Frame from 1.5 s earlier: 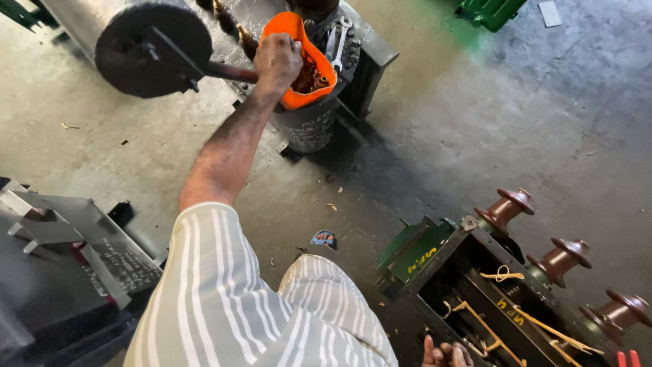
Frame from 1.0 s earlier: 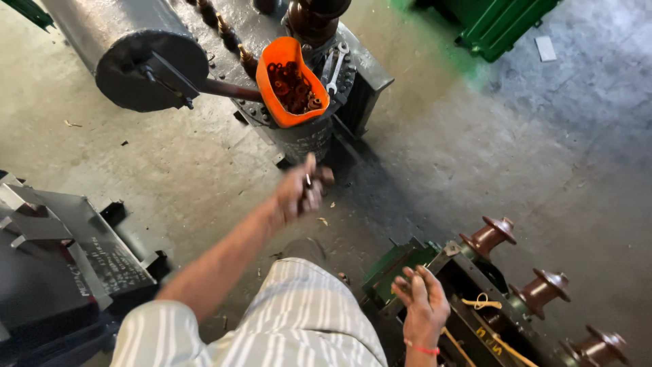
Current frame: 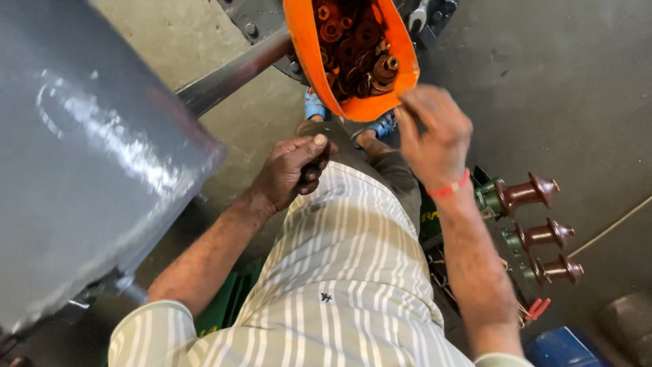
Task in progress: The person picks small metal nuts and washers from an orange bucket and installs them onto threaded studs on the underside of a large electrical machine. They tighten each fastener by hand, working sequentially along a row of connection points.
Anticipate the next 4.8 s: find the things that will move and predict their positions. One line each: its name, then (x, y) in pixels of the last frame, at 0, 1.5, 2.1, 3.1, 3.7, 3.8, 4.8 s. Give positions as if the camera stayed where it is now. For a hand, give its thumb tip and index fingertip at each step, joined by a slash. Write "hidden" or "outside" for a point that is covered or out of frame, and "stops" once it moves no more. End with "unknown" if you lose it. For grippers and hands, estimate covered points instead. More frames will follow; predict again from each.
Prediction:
brown flat washer: hidden (404, 73) (388, 84) (445, 63) (429, 108) hidden hidden
left hand: (319, 138)/(333, 155) (298, 112)/(313, 127) (302, 114)/(315, 129) (290, 113)/(304, 128) (292, 113)/(306, 128) (294, 114)/(307, 129) (298, 110)/(311, 126)
right hand: (403, 110)/(403, 97) (413, 56)/(407, 51) (373, 91)/(380, 76) (453, 77)/(453, 60) (451, 58)/(429, 90) (414, 63)/(409, 72) (386, 67)/(380, 43)

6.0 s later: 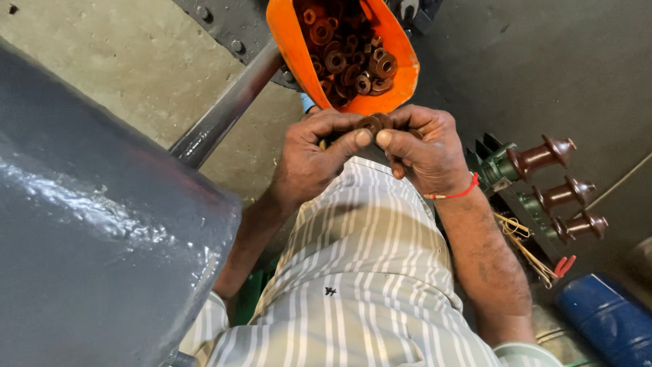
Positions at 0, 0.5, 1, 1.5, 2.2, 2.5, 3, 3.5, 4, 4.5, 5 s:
brown flat washer: (369, 126) (335, 118) (328, 121) (319, 123) (330, 125) (351, 119) (373, 170) (389, 274) (403, 275) (412, 275) (420, 276)
grey flat washer: hidden hidden hidden hidden (387, 74) (388, 118) (418, 191) (411, 306) (441, 288) (461, 276) (476, 267)
copper-coloured flat washer: (383, 122) (392, 80) (387, 69) hidden hidden hidden hidden hidden hidden hidden hidden
left hand: (363, 138)/(365, 121) (317, 118)/(338, 122) (313, 122)/(329, 125) (305, 125)/(318, 128) (316, 124)/(327, 132) (333, 123)/(345, 126) (359, 167)/(368, 169) (388, 270)/(383, 271) (414, 293)/(405, 297) (451, 298)/(452, 290) (421, 273)/(416, 274)
right hand: (386, 133)/(381, 131) (398, 87)/(401, 81) (395, 76)/(395, 71) (384, 52)/(386, 27) (401, 85)/(386, 62) (402, 136)/(385, 103) (417, 182)/(399, 172) (390, 297)/(398, 275) (417, 311)/(427, 308) (443, 298)/(436, 291) (461, 263)/(461, 260)

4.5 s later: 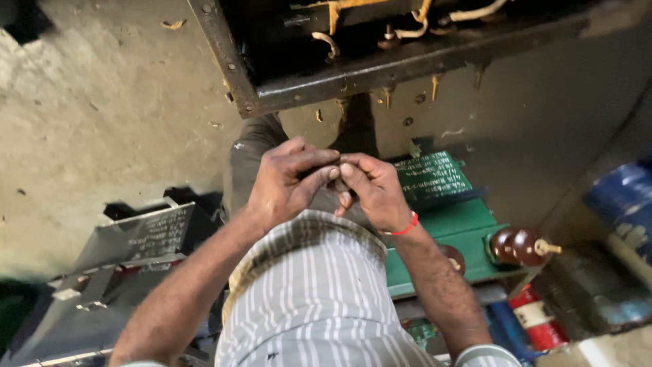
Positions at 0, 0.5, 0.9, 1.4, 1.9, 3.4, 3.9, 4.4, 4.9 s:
handful of small metal nuts: hidden hidden hidden hidden hidden hidden (360, 93) (376, 82) (361, 95)
brown flat washer: (280, 174) (342, 144) (362, 146) (352, 143) (357, 138) (350, 101) (347, 78) (365, 64) (357, 82)
grey flat washer: (313, 122) (395, 53) (357, 46) (337, 46) (335, 55) stops
brass hex nut: hidden hidden hidden hidden hidden hidden (366, 85) (385, 72) (373, 89)
left hand: (332, 171)/(332, 155) (334, 141)/(337, 145) (357, 145)/(360, 149) (347, 143)/(350, 145) (350, 137)/(353, 139) (338, 102)/(346, 101) (333, 72)/(350, 74) (351, 58)/(369, 62) (345, 70)/(361, 81)
right hand: (344, 171)/(331, 167) (395, 61)/(389, 55) (368, 59)/(357, 46) (364, 62)/(345, 56) (359, 62)/(338, 57) unknown

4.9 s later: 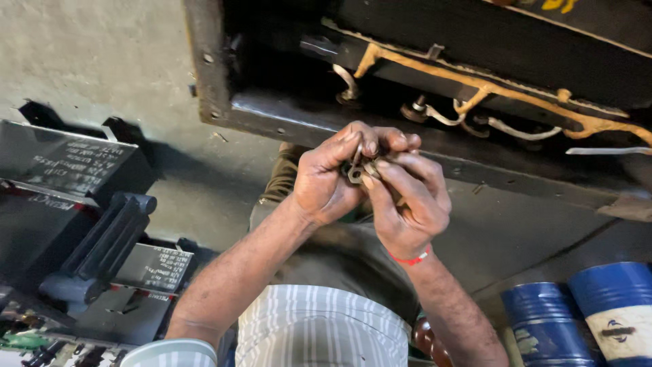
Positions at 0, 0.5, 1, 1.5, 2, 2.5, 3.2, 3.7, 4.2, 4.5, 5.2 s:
handful of small metal nuts: (356, 171) (235, 138) (212, 125) hidden hidden hidden hidden hidden hidden hidden hidden
brown flat washer: (358, 154) (291, 124) (212, 89) hidden hidden hidden hidden hidden hidden hidden hidden
brass hex nut: (372, 169) (394, 119) (377, 97) (360, 92) hidden hidden hidden hidden hidden hidden hidden
left hand: (351, 134)/(363, 156) (221, 78)/(238, 96) (183, 68)/(210, 95) (300, 100)/(304, 92) (310, 107)/(328, 99) (324, 111)/(340, 103) (320, 107)/(333, 98) (324, 109)/(338, 99) (329, 113)/(339, 99) (324, 110)/(338, 100) (315, 111)/(330, 101)
right hand: (368, 172)/(382, 164) (396, 124)/(397, 110) (382, 106)/(380, 90) (368, 114)/(366, 89) (365, 119)/(366, 93) (370, 124)/(374, 99) (365, 131)/(362, 93) (363, 131)/(365, 92) (366, 131)/(369, 92) (369, 138)/(372, 99) (363, 134)/(359, 98)

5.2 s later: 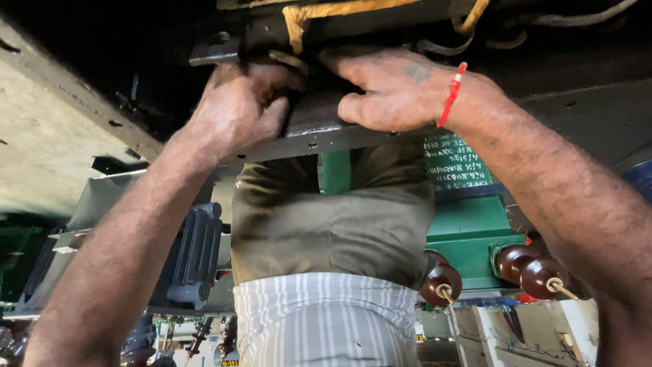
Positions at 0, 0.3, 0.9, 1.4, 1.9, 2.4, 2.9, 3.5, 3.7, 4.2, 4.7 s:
left hand: (283, 101)/(298, 79) (287, 102)/(297, 78) (285, 101)/(300, 83) (290, 103)/(300, 80) (293, 104)/(300, 83) (294, 99)/(300, 77) stops
right hand: (346, 109)/(331, 58) (338, 108)/(329, 61) (337, 97)/(327, 55) (340, 99)/(329, 60) (337, 86)/(333, 60) (335, 65)/(337, 67) (339, 68)/(340, 69) (342, 70)/(340, 72) (338, 66)/(340, 64) stops

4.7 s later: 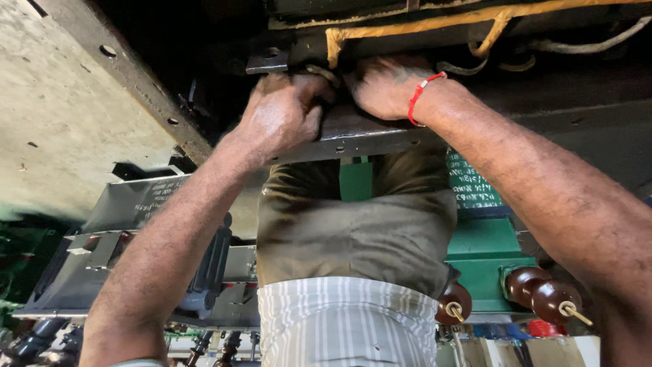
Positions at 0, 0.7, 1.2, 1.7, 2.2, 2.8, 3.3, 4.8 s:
left hand: (319, 109)/(328, 92) (316, 112)/(329, 97) (315, 111)/(328, 96) (313, 110)/(329, 90) (314, 112)/(332, 91) (312, 111)/(331, 92) (306, 118)/(322, 97) (315, 117)/(326, 102)
right hand: (358, 85)/(359, 87) (358, 80)/(367, 82) (352, 81)/(352, 85) (348, 76)/(353, 76) (350, 77)/(351, 80) (351, 80)/(348, 82) stops

